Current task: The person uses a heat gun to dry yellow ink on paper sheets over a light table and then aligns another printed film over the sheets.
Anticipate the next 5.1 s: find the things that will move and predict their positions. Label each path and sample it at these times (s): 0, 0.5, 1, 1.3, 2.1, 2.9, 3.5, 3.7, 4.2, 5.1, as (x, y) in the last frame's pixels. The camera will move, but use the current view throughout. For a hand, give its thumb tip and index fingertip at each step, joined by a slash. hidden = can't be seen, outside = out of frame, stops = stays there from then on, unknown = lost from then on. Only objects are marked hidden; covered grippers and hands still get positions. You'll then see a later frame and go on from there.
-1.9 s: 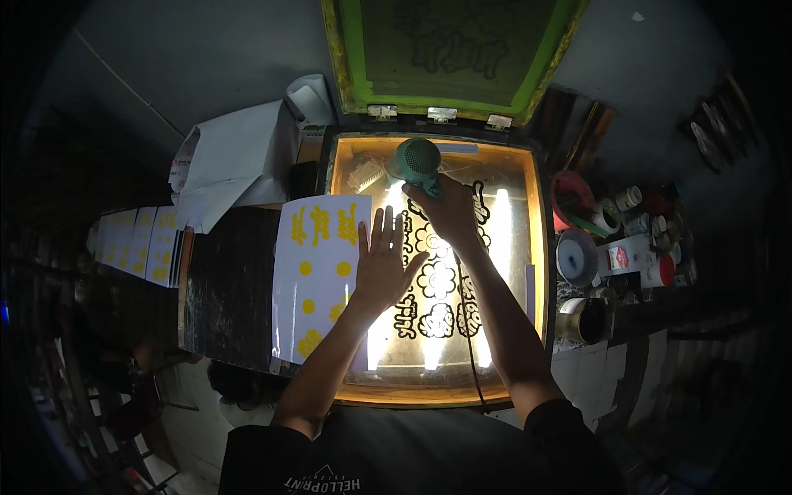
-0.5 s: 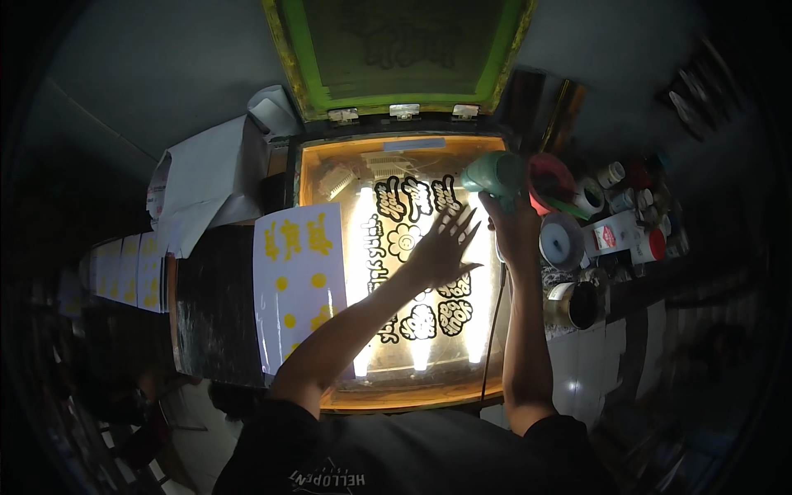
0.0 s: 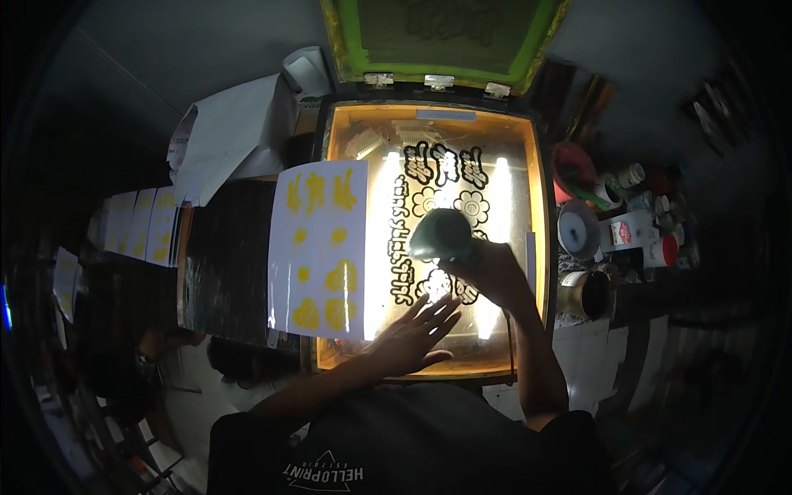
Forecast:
teal heat gun: (443, 238) (435, 279) (526, 299) (522, 273) (427, 145) (523, 140) (453, 150) (424, 158) (483, 131) (513, 144)
left hand: (452, 357)/(458, 310) (424, 354)/(407, 310) (461, 343)/(454, 294) (472, 327)/(467, 277) (439, 212)/(405, 173) (469, 175)/(443, 136) (504, 236)/(496, 206) (494, 238)/(486, 218) (459, 195)/(443, 155) (496, 212)/(491, 173)
right hand: (443, 266)/(450, 256) (437, 311)/(444, 293) (512, 324)/(521, 316) (510, 301)/(518, 290) (419, 171)/(426, 164) (508, 157)/(514, 164) (448, 178)/(454, 172) (424, 190)/(427, 179) (471, 154)/(478, 156) (500, 163)/(504, 165)

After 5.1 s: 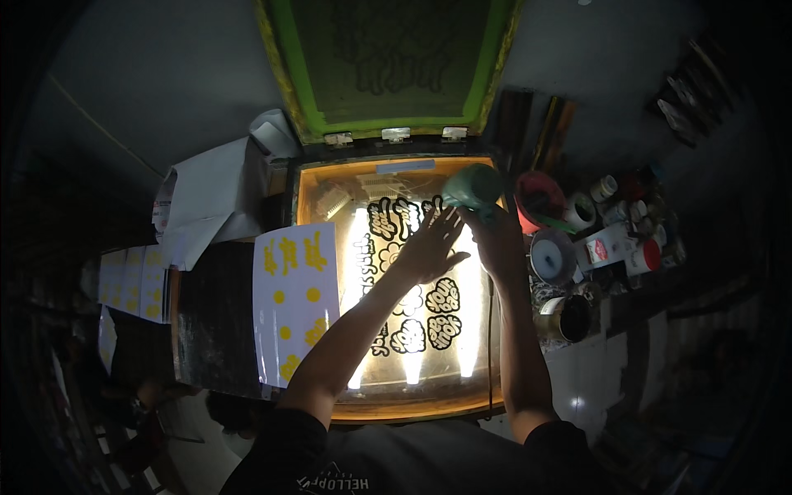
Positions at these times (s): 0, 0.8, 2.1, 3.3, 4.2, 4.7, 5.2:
teal heat gun: (474, 189) (446, 326) (502, 443) (410, 391) hidden hidden hidden
white sheet with yellow print: (296, 304) (296, 304) (296, 304) (296, 304) (325, 300) (386, 304) (417, 304)
left hand: (467, 255)/(459, 217) (422, 397)/(422, 359) (489, 459)/(488, 457) (434, 413)/(426, 407) (370, 365)/(354, 329) (369, 361)/(352, 325) (396, 373)/(373, 343)
right hand: (462, 210)/(468, 211) (446, 354)/(454, 338) (519, 417)/(515, 408) (528, 425)/(524, 421) (470, 381)/(468, 370) (452, 371)/(456, 357) (449, 368)/(462, 332)

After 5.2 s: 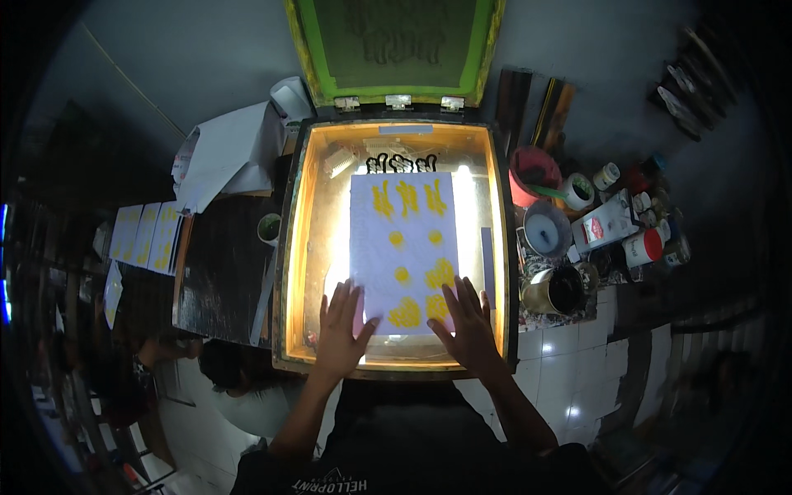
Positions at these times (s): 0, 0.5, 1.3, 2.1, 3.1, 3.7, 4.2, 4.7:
white sheet with yellow print: (403, 252) (402, 249) (409, 252) (398, 219) (396, 202) stops
left hand: (377, 320)/(358, 288) (355, 296)/(359, 296) (396, 221)/(395, 184) (389, 209)/(396, 166) (386, 210)/(393, 171) stops
right hand: (431, 324)/(447, 288) (423, 329)/(438, 294) (419, 258)/(444, 215) (420, 260)/(445, 217) unknown

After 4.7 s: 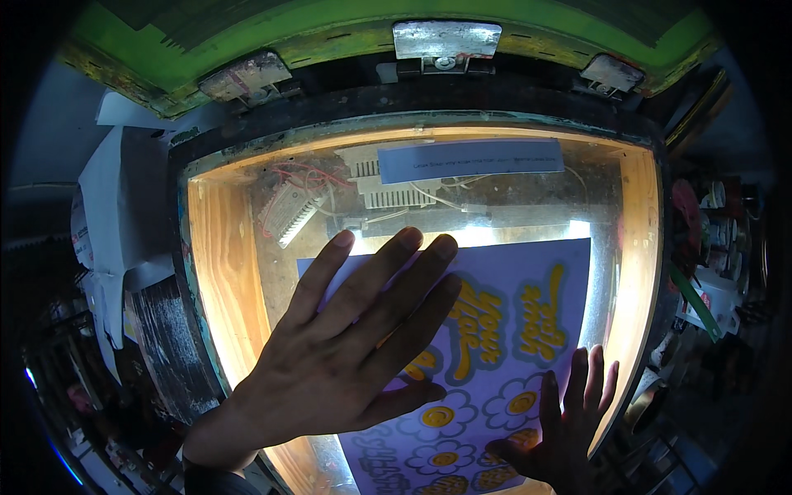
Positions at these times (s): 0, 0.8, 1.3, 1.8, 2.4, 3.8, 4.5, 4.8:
white sheet with yellow print: (449, 369) (450, 370) (451, 368) hidden hidden (451, 367) (452, 384) (447, 396)

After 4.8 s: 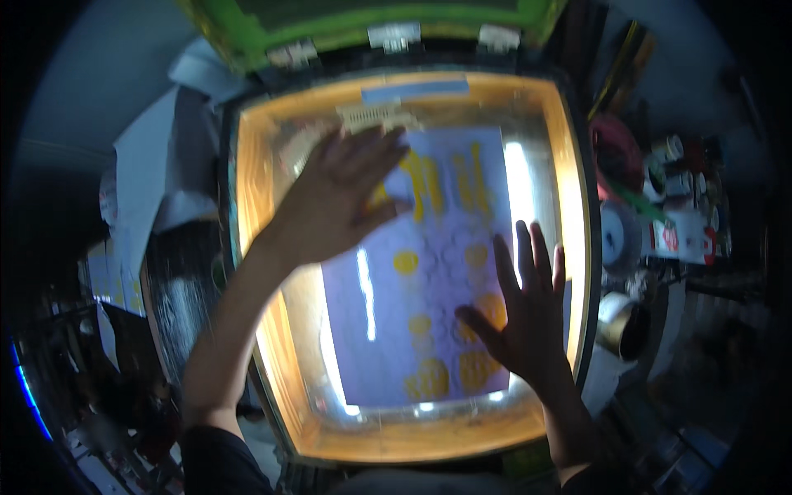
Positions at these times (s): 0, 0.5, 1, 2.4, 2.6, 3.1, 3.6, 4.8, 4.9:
white sheet with yellow print: (418, 272) (418, 282) (415, 293) (413, 297) (415, 298) (416, 273) hidden (416, 275) (417, 275)
left hand: (404, 209)/(405, 148) (406, 196)/(398, 135) (411, 197)/(400, 133) (416, 191)/(391, 128) (423, 199)/(396, 131) (413, 189)/(388, 128) unknown
right hand: (459, 313)/(500, 237) (445, 392)/(495, 335) (443, 393)/(495, 340) (434, 399)/(490, 341) (436, 397)/(491, 340) unknown

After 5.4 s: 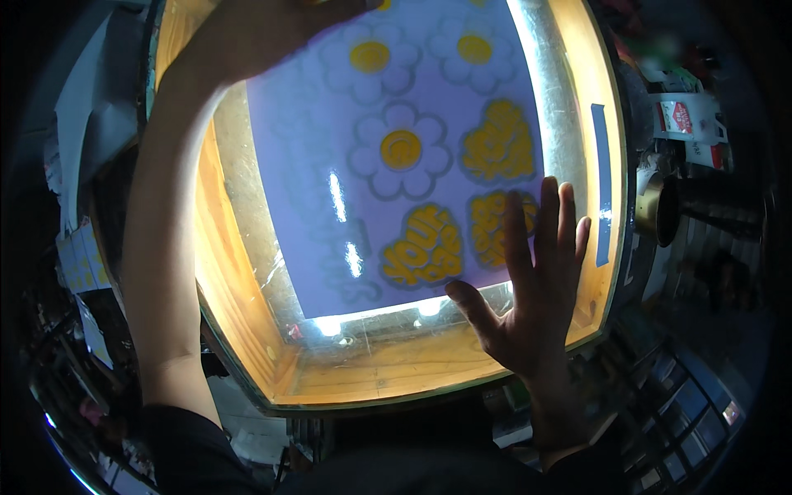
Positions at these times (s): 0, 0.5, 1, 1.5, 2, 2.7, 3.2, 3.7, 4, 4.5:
white sheet with yellow print: (391, 114) (394, 102) (388, 97) (385, 91) (383, 97) (389, 101) (385, 102) (385, 99) (385, 97) (389, 92)
narrow grey-blue paper strip: (603, 184) (603, 184) (603, 184) (603, 184) (576, 180) (594, 186) (662, 239) (550, 81) (523, 62) (538, 55)
left hand: (361, 5)/outside (366, 20)/outside (414, 33)/outside (472, 63)/(459, 8) (467, 61)/(455, 6) (482, 66)/(464, 10) (481, 63)/(463, 9) (479, 67)/(467, 5) (478, 71)/(474, 8) (480, 69)/(475, 7)
right hand: (446, 285)/(507, 191) (437, 277)/(497, 184) (433, 245)/(460, 163) (440, 236)/(461, 170) (560, 122)/(555, 109) (589, 115)/(590, 111) (675, 185)/(685, 145) (536, 52)/(530, 53) (512, 37)/(510, 34) (520, 21)/(521, 33)

